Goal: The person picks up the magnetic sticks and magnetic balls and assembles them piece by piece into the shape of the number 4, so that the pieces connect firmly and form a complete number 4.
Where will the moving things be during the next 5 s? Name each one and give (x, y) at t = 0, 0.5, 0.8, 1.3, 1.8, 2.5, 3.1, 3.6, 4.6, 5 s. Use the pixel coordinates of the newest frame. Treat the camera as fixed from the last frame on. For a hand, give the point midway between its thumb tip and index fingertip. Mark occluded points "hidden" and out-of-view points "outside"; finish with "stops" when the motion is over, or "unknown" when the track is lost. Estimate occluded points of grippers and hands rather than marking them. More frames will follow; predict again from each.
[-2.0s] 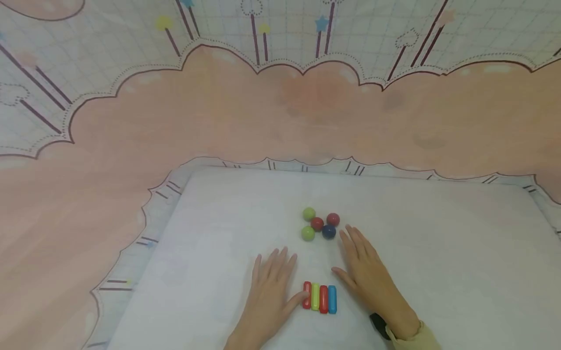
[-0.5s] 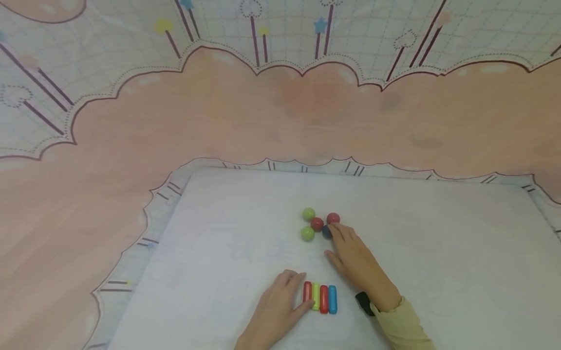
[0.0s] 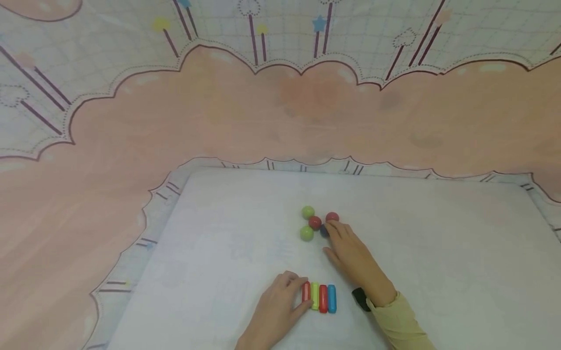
red magnetic stick: (306, 294) (306, 293) (306, 293) (308, 292) (307, 291) (305, 286) (307, 277) (307, 267) (310, 255) (310, 253)
dark blue magnetic ball: (325, 230) (325, 230) (325, 230) (326, 232) (325, 234) (325, 235) (327, 237) (329, 239) (333, 242) (332, 245)
left hand: (305, 294) (305, 295) (305, 294) (306, 294) (306, 292) (305, 288) (306, 278) (305, 268) (306, 256) (305, 254)

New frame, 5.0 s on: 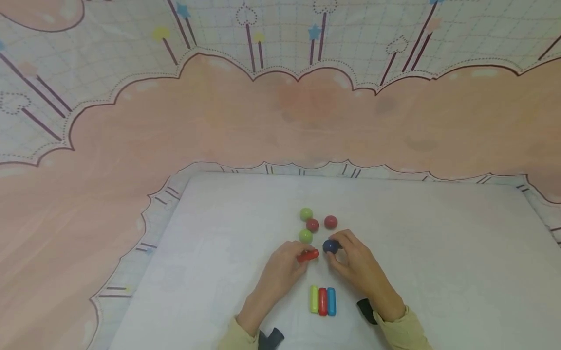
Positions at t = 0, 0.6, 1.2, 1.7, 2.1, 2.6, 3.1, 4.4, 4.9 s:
left hand: (304, 256) (304, 257) (306, 256) (306, 257) (303, 255) (299, 250) (295, 242) (301, 233) (302, 235)

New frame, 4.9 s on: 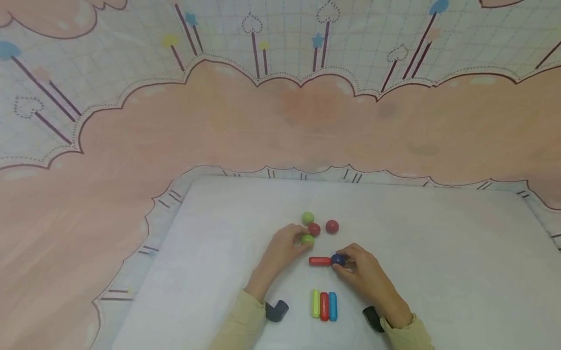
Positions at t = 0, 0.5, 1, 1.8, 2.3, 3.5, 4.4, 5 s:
green magnetic ball: (308, 240) (304, 242) (301, 246) (299, 255) stops
left hand: (304, 239) (301, 241) (298, 246) (295, 254) (299, 255) stops
right hand: (328, 262) (328, 262) (328, 260) (328, 260) (328, 260) (328, 256) (315, 277) (309, 296)

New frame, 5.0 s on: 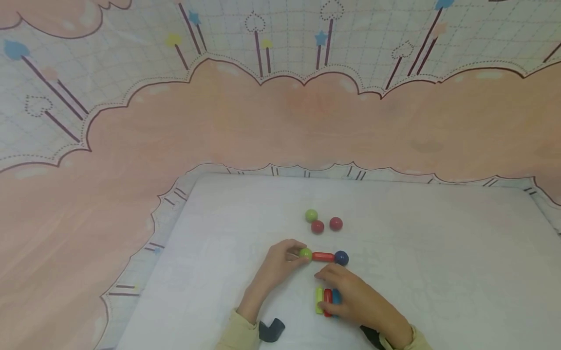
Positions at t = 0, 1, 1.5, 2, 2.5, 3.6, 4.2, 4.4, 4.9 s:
yellow-green magnetic stick: (319, 299) (318, 300) (318, 297) (318, 287) (317, 277) (313, 256) (311, 248) (310, 246) (309, 244)
right hand: (312, 292) (310, 301) (309, 298) (308, 288) (307, 278) (305, 256) (305, 248) (304, 247) (302, 245)

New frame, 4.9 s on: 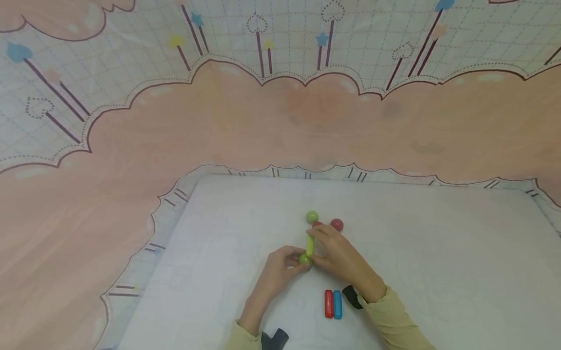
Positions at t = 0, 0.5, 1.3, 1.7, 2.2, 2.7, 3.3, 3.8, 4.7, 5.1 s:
right hand: (303, 246) (302, 243) (301, 244) (301, 244) (300, 243) (300, 242) (300, 242) (304, 243) (315, 261) (318, 270)

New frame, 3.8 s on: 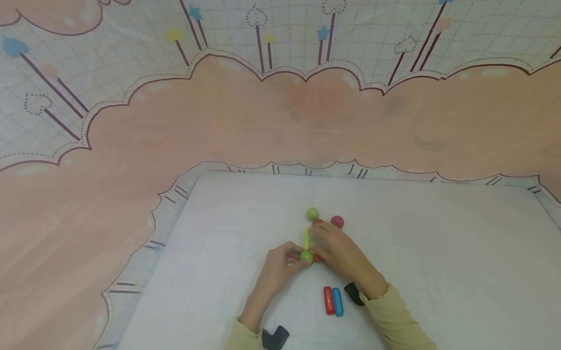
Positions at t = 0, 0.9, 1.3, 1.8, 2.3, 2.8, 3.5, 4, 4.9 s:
red magnetic stick: (329, 300) (329, 300) (329, 300) (329, 300) (329, 300) (329, 300) (329, 302) (330, 294) (335, 269)
right hand: (305, 241) (316, 259) (319, 267) (321, 277) (320, 291) (320, 301) (320, 303) (321, 295) (326, 269)

